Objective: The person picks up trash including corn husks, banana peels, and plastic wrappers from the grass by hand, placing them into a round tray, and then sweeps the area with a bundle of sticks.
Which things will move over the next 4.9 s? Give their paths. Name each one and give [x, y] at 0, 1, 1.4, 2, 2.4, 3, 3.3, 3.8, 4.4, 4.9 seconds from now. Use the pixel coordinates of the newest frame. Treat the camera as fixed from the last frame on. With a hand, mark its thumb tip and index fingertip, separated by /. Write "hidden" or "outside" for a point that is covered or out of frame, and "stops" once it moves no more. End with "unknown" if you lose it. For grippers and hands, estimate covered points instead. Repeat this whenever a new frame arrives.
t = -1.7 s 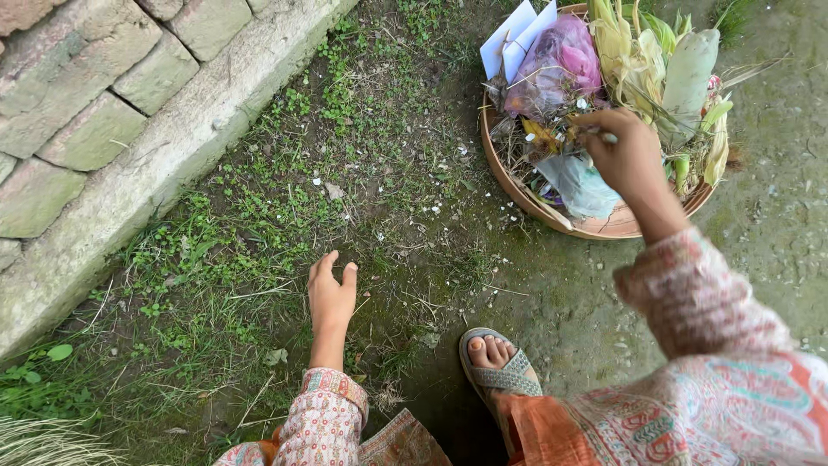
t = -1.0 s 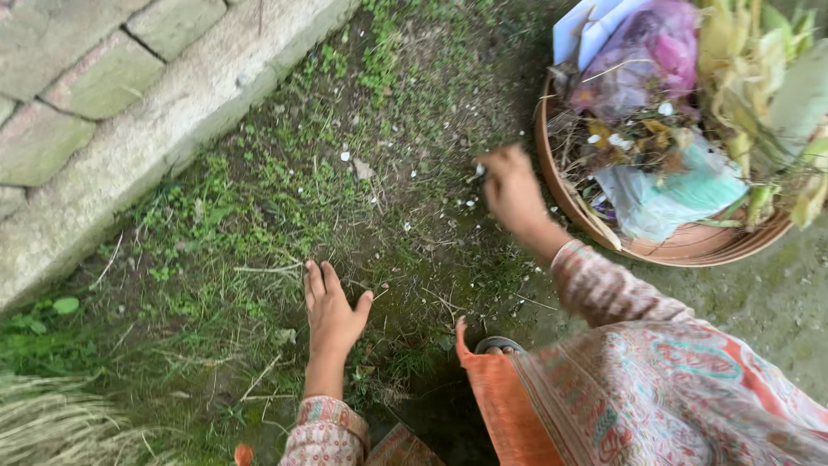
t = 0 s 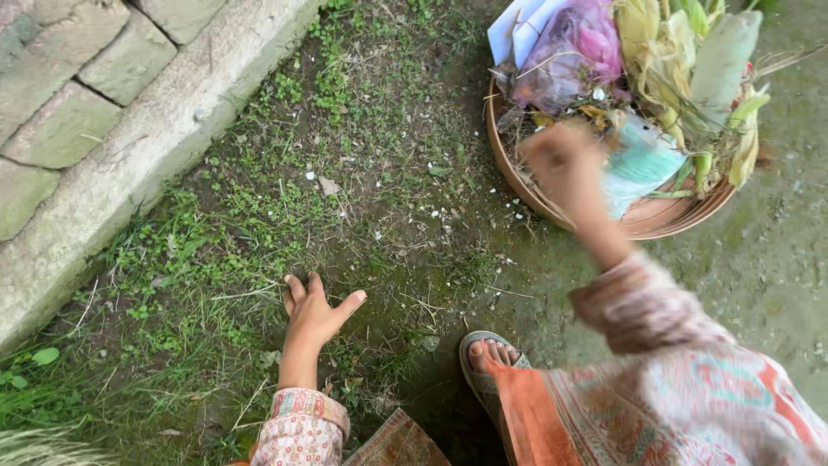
round brown tray of trash: [616, 114] [616, 114] [616, 114] [616, 114] [616, 114] [616, 114] [616, 114] [616, 114] [613, 153] [657, 125]
left hand: [364, 293]/[311, 274] [365, 294]/[312, 273] [359, 297]/[312, 274] [350, 301]/[300, 275] [350, 307]/[300, 280] [348, 308]/[297, 277] [350, 306]/[302, 275] [391, 295]/[353, 265] [409, 297]/[384, 268] [395, 321]/[348, 281]
right hand: [531, 150]/[531, 145] [443, 212]/[435, 208] [467, 203]/[459, 191] [359, 221]/[356, 217] [294, 184]/[286, 173] [280, 179]/[277, 173] [353, 170]/[356, 168] [489, 194]/[483, 182] [557, 236]/[535, 235] [603, 198]/[581, 203]

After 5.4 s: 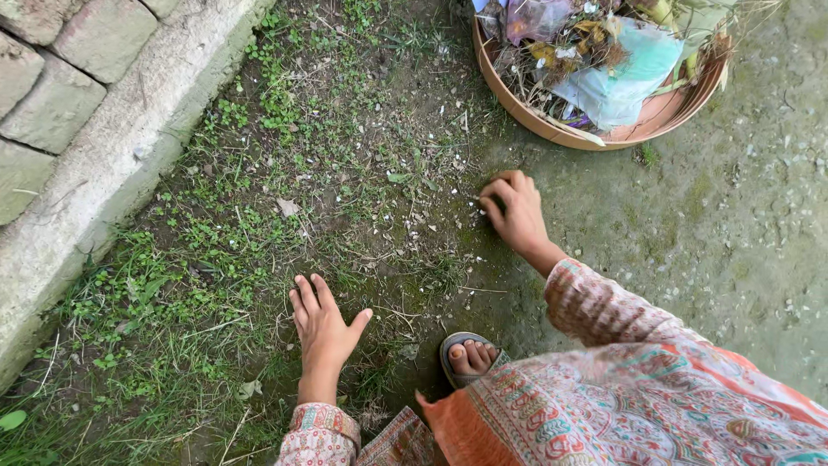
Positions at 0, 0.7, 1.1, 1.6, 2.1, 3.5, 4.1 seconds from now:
right hand: [482, 204]/[485, 196] [478, 218]/[472, 201] [479, 216]/[480, 211] [455, 201]/[457, 195] [451, 163]/[455, 157] [479, 116]/[486, 115] [438, 109]/[442, 106]

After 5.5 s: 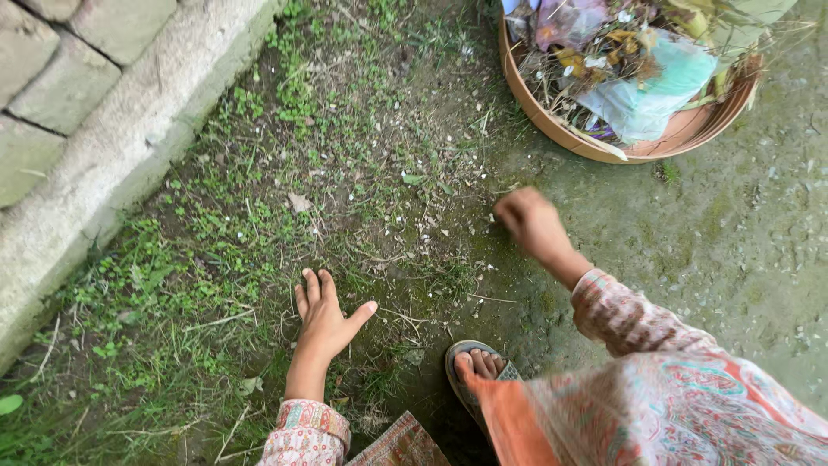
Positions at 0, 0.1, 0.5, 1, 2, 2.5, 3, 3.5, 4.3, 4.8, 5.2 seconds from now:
left hand: [375, 306]/[322, 273] [374, 305]/[324, 272] [367, 296]/[325, 274] [312, 248]/[330, 236] unknown
right hand: [503, 209]/[504, 206] [544, 152]/[547, 150] [548, 148]/[545, 135] [352, 266]/[324, 224] unknown

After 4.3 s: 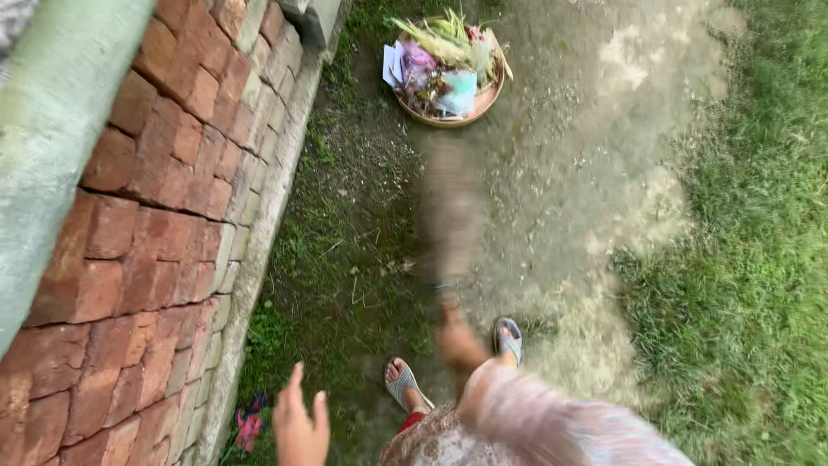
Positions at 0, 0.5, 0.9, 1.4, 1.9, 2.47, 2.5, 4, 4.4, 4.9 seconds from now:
stick broom tied with green cord: [448, 252] [466, 270] [428, 246] [487, 274] [391, 309] [518, 256] [497, 254] outside outside outside
left hand: [320, 389]/[295, 360] [317, 378]/[292, 353] [310, 397]/[285, 370] [314, 387]/[290, 362] [313, 382]/[292, 355] [323, 376]/[308, 351] [323, 377]/[308, 353] [439, 52]/[433, 50] [492, 9]/[487, 8] [532, 22]/[520, 19]
right hand: [443, 313]/[445, 289] [523, 352]/[526, 323] [411, 314]/[419, 294] [545, 356]/[548, 329] [428, 398]/[430, 366] [518, 322]/[524, 312] [497, 319]/[504, 314] outside outside outside

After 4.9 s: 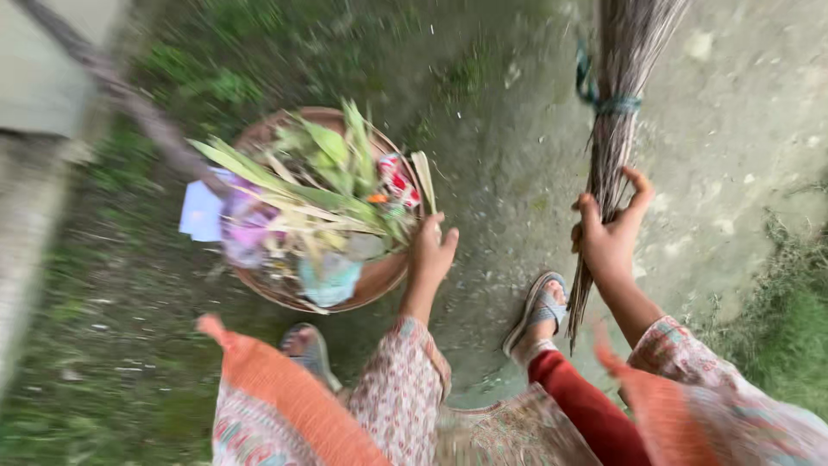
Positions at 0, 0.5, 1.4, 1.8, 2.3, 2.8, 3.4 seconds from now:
round brown tray of trash: [323, 210] [323, 210] [333, 201] [332, 168] [305, 104] stops
stick broom tied with green cord: [618, 97] [564, 127] [556, 112] [548, 119] [546, 106] [619, 105] [482, 392]
pale corn husk: [423, 181] [422, 182] [237, 1] stops
left hand: [455, 228]/[441, 211] [455, 213]/[425, 201] [314, 301]/[321, 297] [325, 269]/[336, 263] [322, 209]/[342, 214] [268, 269]/[269, 257] outside/[27, 411]
right hand: [583, 201]/[624, 173] [553, 176]/[582, 146] [548, 173]/[576, 150] [542, 178]/[568, 156] [547, 192]/[579, 151] [642, 240]/[683, 204] outside

